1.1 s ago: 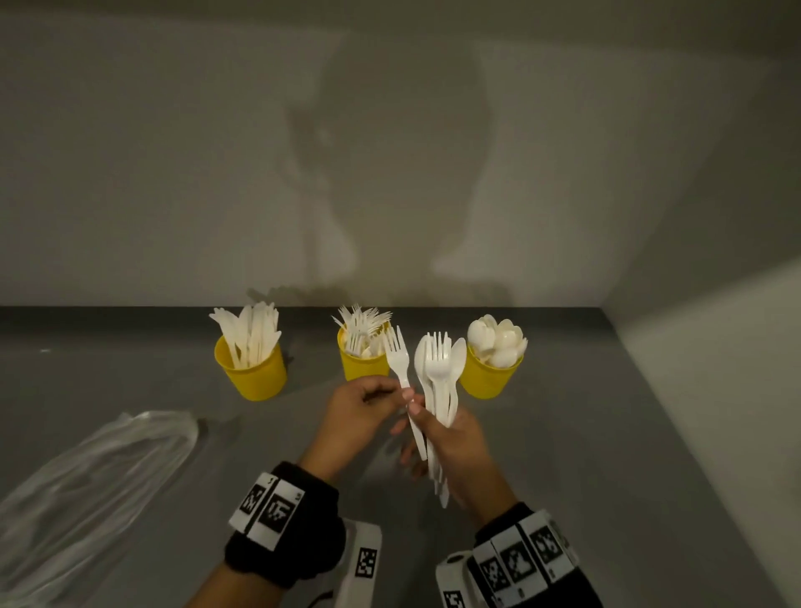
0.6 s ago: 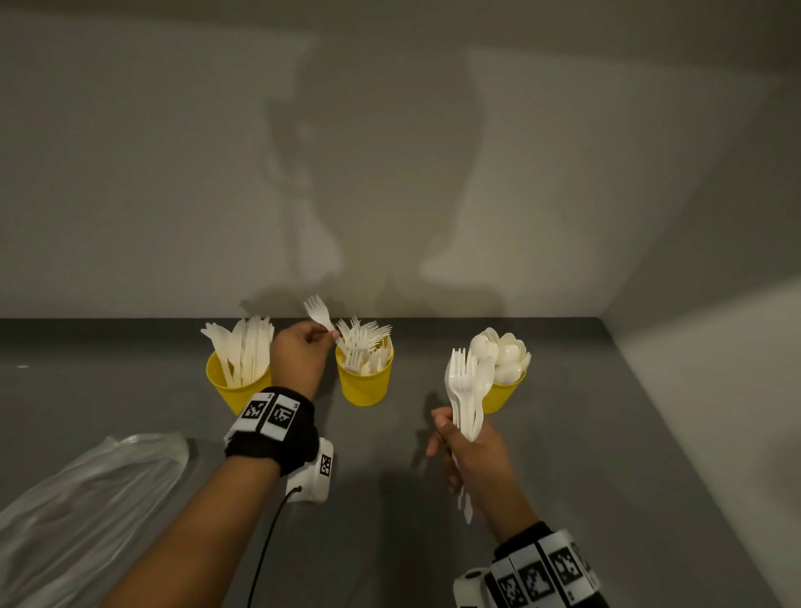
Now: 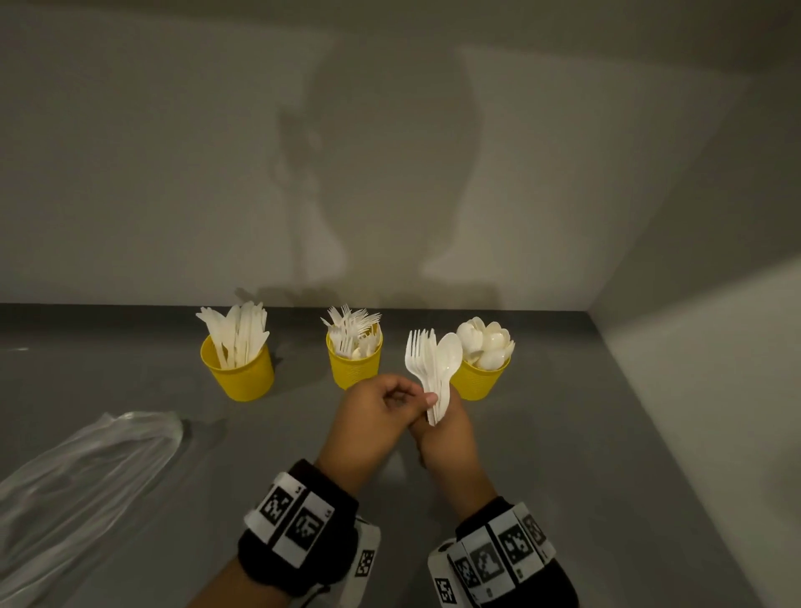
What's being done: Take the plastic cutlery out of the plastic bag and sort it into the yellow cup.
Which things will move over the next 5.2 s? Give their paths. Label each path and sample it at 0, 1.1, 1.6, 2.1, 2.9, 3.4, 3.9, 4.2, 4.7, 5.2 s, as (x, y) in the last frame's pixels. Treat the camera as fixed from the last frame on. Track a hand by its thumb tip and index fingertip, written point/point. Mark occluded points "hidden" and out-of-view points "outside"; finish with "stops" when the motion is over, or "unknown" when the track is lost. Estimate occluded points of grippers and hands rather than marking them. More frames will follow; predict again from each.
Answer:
bunch of white plastic cutlery: (437, 391) (458, 396) (447, 398) (408, 393) (373, 391) (367, 385) (366, 370) (360, 375) (370, 383) (359, 382)
white plastic knife: hidden hidden hidden (401, 383) (344, 376) (213, 328) hidden hidden hidden hidden
white plastic knife: hidden hidden hidden hidden hidden hidden hidden (348, 358) (211, 306) hidden
left hand: (435, 399)/(429, 398) (333, 349)/(318, 322) (448, 422)/(443, 420) (409, 419)/(408, 403) (349, 380)/(353, 366) (222, 329)/(211, 323) (366, 377)/(361, 376) (353, 367)/(351, 368) (210, 306)/(210, 308) (293, 343)/(283, 345)
right hand: (400, 400)/(408, 381) (420, 403)/(429, 399) (410, 427)/(409, 413) (393, 418)/(381, 392) (361, 393)/(350, 382) (354, 383)/(340, 381) (348, 390)/(338, 376) (341, 392)/(340, 366) (362, 390)/(351, 403) (354, 392)/(338, 397)

